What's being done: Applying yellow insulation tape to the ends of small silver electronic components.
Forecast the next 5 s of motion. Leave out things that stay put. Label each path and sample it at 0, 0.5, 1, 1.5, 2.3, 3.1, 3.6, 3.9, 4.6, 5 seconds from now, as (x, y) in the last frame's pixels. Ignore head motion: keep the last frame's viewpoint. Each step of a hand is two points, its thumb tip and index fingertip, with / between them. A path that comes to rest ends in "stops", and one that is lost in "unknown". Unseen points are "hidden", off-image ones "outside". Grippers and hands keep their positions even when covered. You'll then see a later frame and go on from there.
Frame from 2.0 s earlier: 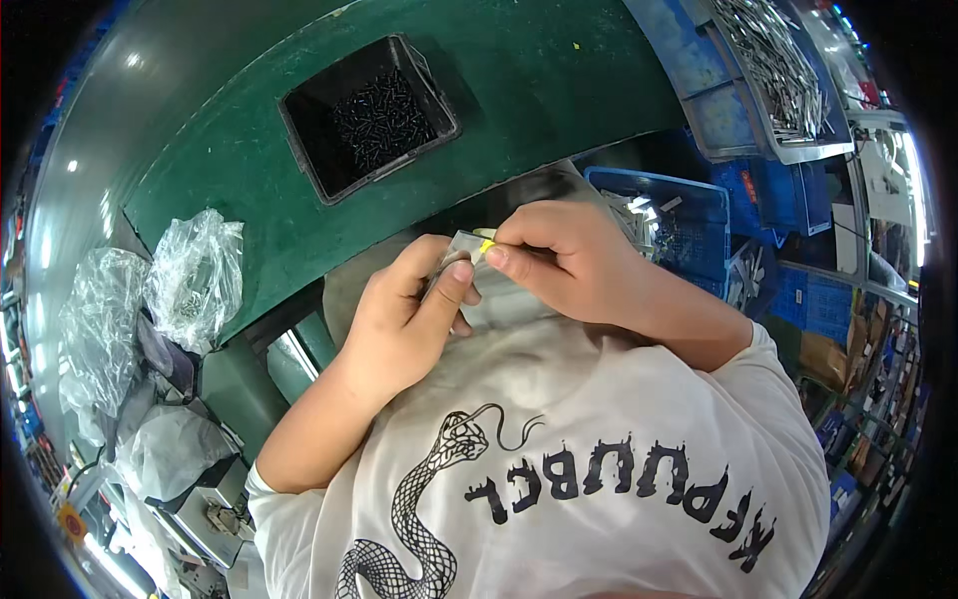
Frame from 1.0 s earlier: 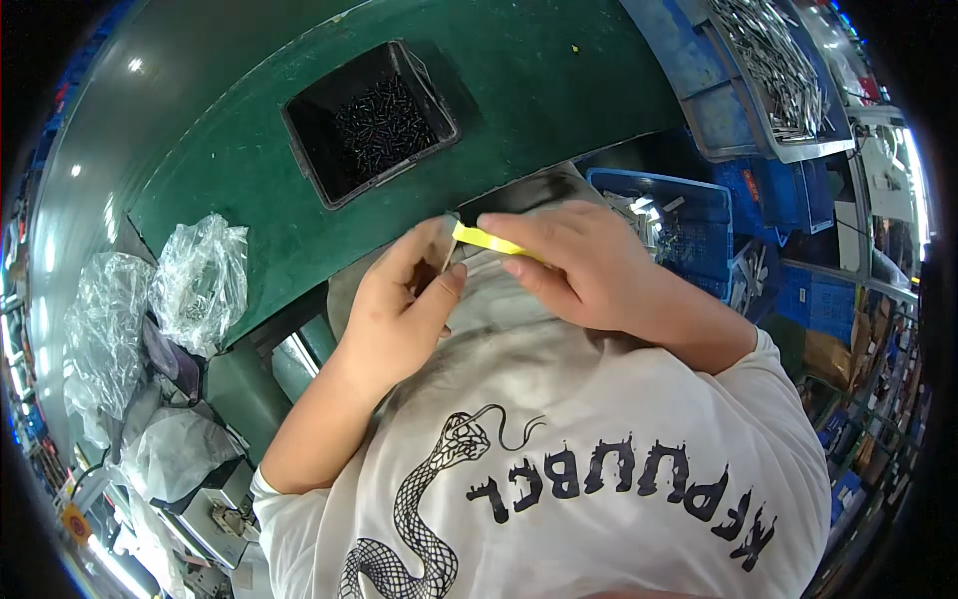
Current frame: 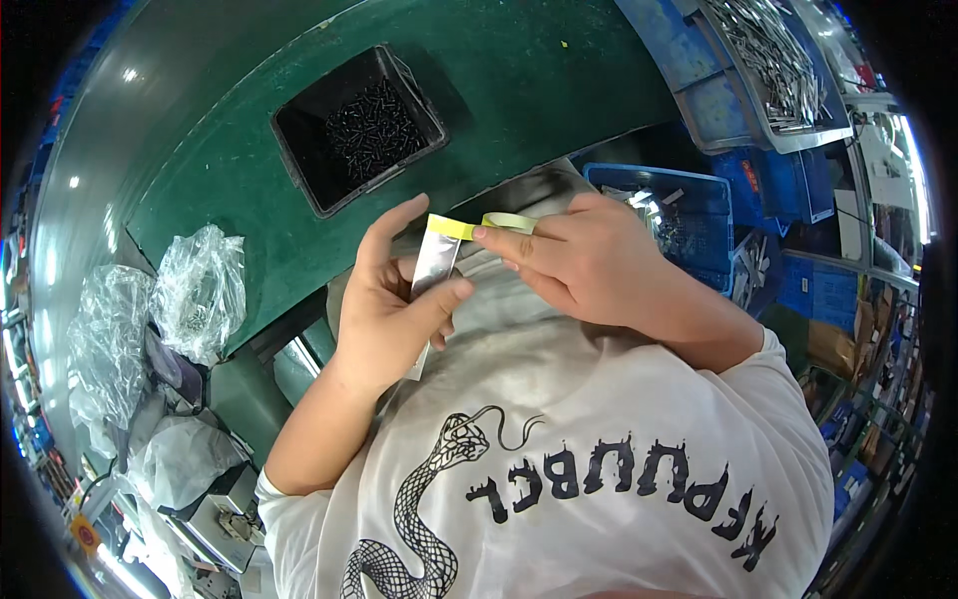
yellow tape roll: (510, 223) (509, 219) (518, 208) (510, 207) (488, 64) (496, 77) stops
flat silver metal strip: (430, 277) (424, 264) (419, 272) (420, 277) (449, 180) (374, 219) (531, 267) (591, 264) hidden hidden
left hand: (452, 276)/(425, 203) (441, 271)/(428, 226) (415, 254)/(430, 226) (412, 261)/(422, 232) (404, 96)/(409, 131) (334, 135)/(358, 133) (542, 198)/(529, 221) (622, 289)/(641, 240) (425, 273)/(418, 274) (425, 272)/(417, 264)
right hand: (523, 267)/(481, 233) (519, 270)/(479, 235) (527, 257)/(488, 223) (515, 257)/(476, 222) (481, 103)/(445, 91) (503, 150)/(475, 114) (533, 300)/(506, 266) (595, 289)/(577, 264) (720, 6)/(720, 7) outside

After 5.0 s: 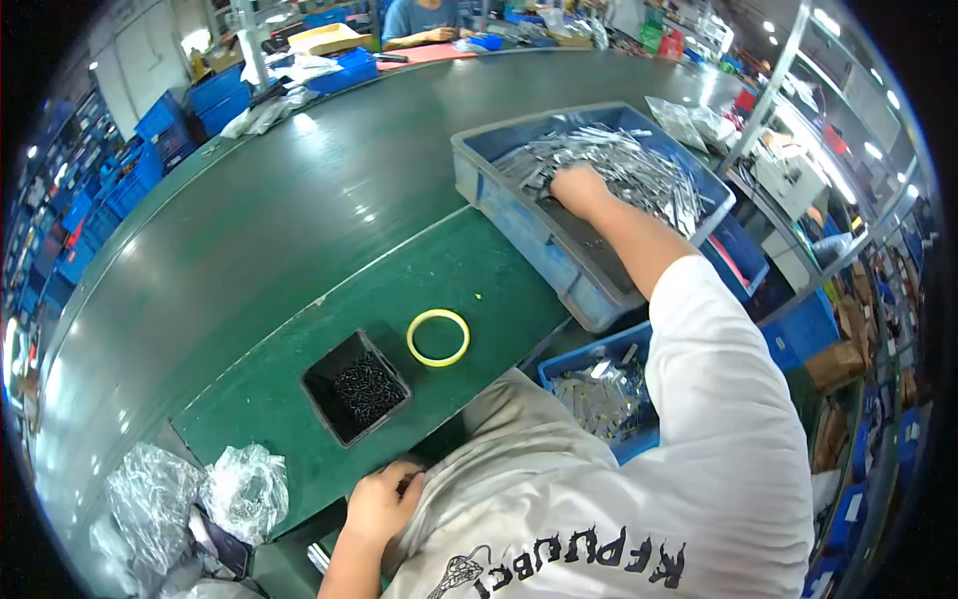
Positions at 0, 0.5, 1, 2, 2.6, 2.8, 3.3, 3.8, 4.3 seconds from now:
yellow tape roll: (437, 337) (437, 337) (437, 337) (457, 418) (446, 447) stops
flat silver metal strip: hidden hidden (533, 376) (386, 476) (395, 493) (400, 492) (406, 493) (400, 493) (414, 499)
left hand: (421, 477)/(415, 473) (427, 477)/(422, 472) (446, 488)/(432, 462) (418, 472)/(408, 468) (436, 491)/(417, 467) (436, 488)/(417, 465) (437, 488)/(421, 474) (427, 486)/(414, 474) (430, 492)/(419, 482)
right hand: (566, 192)/(571, 193) (576, 196)/(577, 193) (571, 366)/(587, 360) (488, 444)/(481, 435) (486, 475)/(470, 472) stops

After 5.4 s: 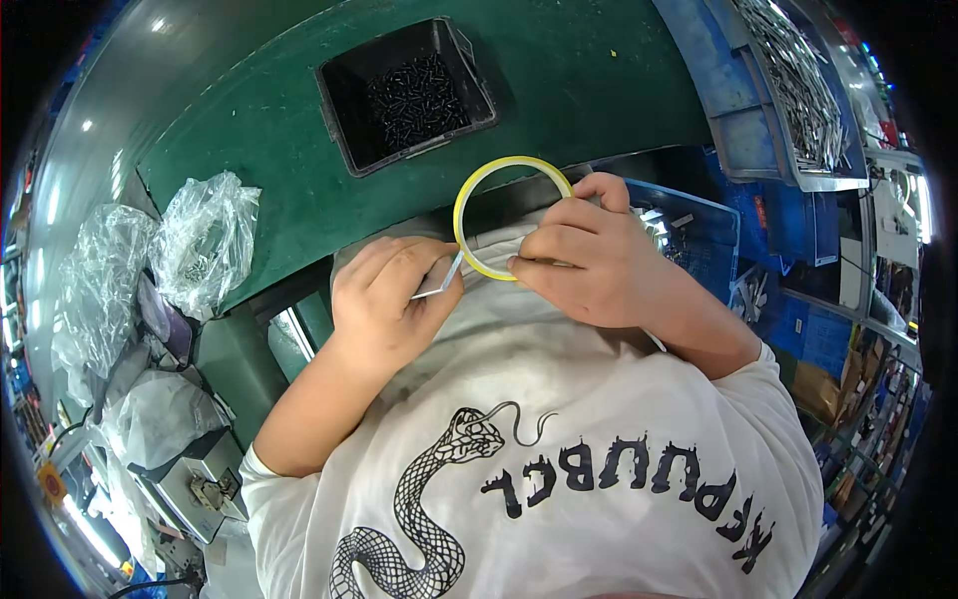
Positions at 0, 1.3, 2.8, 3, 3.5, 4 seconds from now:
yellow tape roll: (513, 217) (523, 218) (510, 239) stops
flat silver metal strip: (442, 282) (467, 297) (466, 255) (453, 246) (466, 251) (468, 254)
left hand: (449, 269)/(446, 248) (473, 304)/(468, 286) (471, 258)/(475, 265) (452, 244)/(459, 260) (465, 256)/(463, 269) (469, 261)/(463, 269)
right hand: (531, 277)/(520, 274) (509, 280)/(503, 261) (509, 259)/(517, 254) (509, 261)/(520, 260) (507, 258)/(517, 256) (504, 256)/(513, 253)

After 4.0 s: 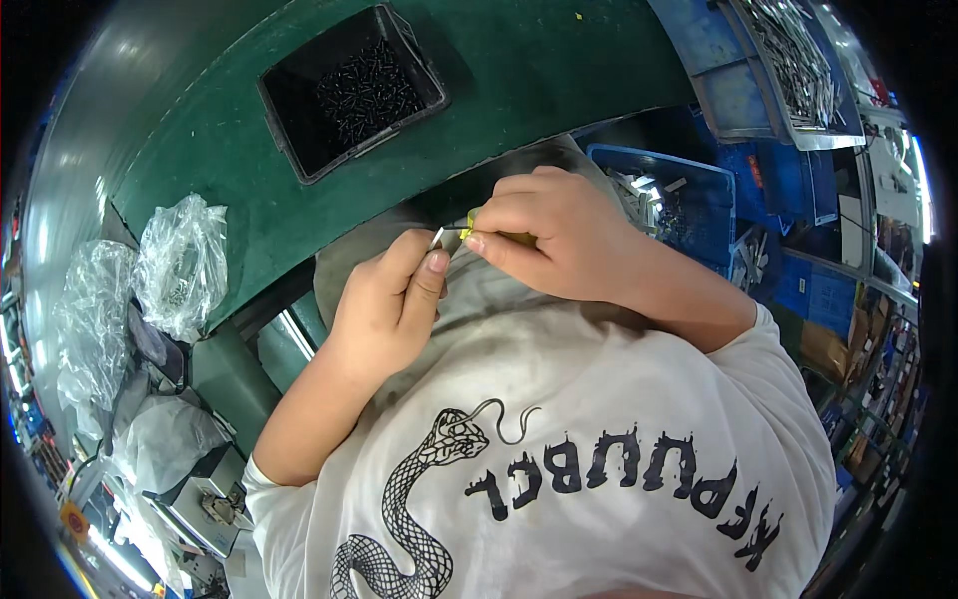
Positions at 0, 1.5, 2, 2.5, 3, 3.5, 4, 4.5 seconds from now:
yellow tape roll: (479, 223) (486, 212) (493, 208) (502, 205) (497, 211) (498, 207) (518, 202) (520, 202)
flat silver metal strip: (440, 246) (402, 229) (408, 236) (420, 246) (419, 270) (418, 263) (399, 233) (412, 253)
left hand: (441, 254)/(438, 262) (421, 242)/(393, 189) (419, 240)/(405, 200) (418, 246)/(418, 203) (415, 248)/(414, 208) (446, 262)/(409, 212) (411, 241)/(395, 184) (401, 239)/(419, 197)
right hand: (476, 245)/(486, 240) (506, 248)/(461, 211) (501, 252)/(453, 208) (513, 246)/(451, 211) (511, 247)/(448, 217) (502, 252)/(449, 215) (510, 249)/(459, 210) (509, 250)/(457, 213)

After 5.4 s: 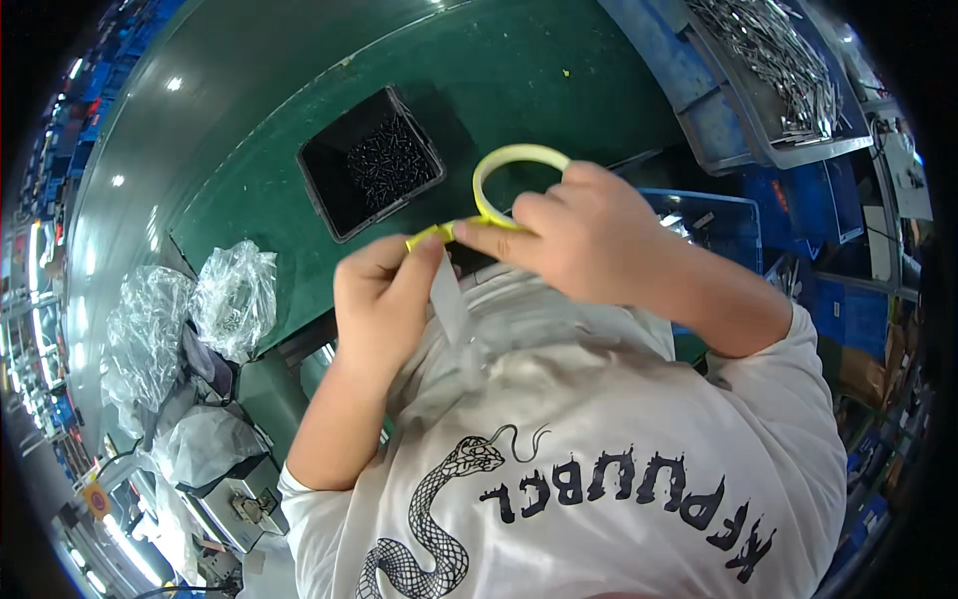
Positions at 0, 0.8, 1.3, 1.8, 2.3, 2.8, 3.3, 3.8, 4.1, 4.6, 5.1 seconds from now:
yellow tape roll: (524, 187) (485, 93) (511, 96) (511, 96) (511, 96) (511, 96) (511, 96) (511, 96) (505, 98) (513, 200) (489, 262)
flat silver metal strip: (449, 304) (433, 205) (408, 271) (581, 275) hidden hidden hidden hidden hidden hidden hidden
flat silver metal strip: hidden hidden hidden hidden hidden hidden outside (473, 293) (442, 266) (407, 295) (390, 322)
left hand: (429, 236)/(442, 259) (386, 125)/(399, 149) (369, 179)/(393, 223) (602, 297)/(612, 254) (450, 294)/(454, 285) (454, 305)/(456, 296) (460, 309)/(462, 300) (479, 328)/(473, 291) (449, 282)/(465, 285) (445, 296)/(434, 297) (454, 321)/(416, 324)
right hand: (521, 246)/(465, 233) (476, 127)/(445, 117) (507, 279)/(479, 233) (588, 306)/(584, 289) (802, 141)/(814, 140) (724, 35)/(729, 36) (772, 16)/(784, 24) (505, 292)/(517, 280) (511, 128)/(511, 111) (524, 249)/(521, 241) (498, 323)/(488, 315)

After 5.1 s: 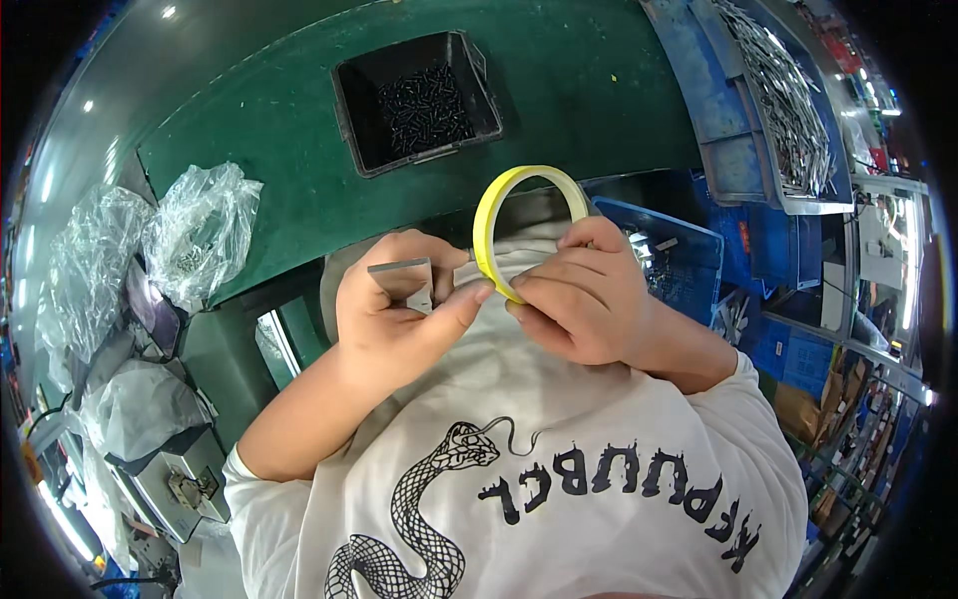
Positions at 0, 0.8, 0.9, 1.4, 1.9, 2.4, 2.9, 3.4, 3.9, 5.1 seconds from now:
yellow tape roll: (531, 234) (527, 238) (527, 238) (524, 228) (524, 238) (525, 230) (519, 237) (510, 233) (518, 219) (513, 230)
flat silver metal strip: (404, 279) (434, 282) (434, 283) (430, 260) (428, 270) (433, 283) (461, 289) (456, 298) (465, 296) (467, 247)
left hand: (477, 290)/(439, 285) (477, 291)/(474, 269) (477, 290)/(471, 270) (469, 272)/(459, 246) (471, 268)/(442, 278) (454, 268)/(458, 241) (453, 269)/(456, 251) (444, 274)/(444, 263) (474, 300)/(470, 286) (470, 259)/(464, 262)
right hand: (518, 300)/(523, 288) (516, 307)/(519, 288) (517, 306)/(519, 287) (514, 296)/(512, 271) (507, 308)/(502, 281) (509, 299)/(507, 275) (512, 298)/(506, 285) (504, 300)/(501, 285) (503, 271)/(485, 251) (505, 252)/(514, 250)

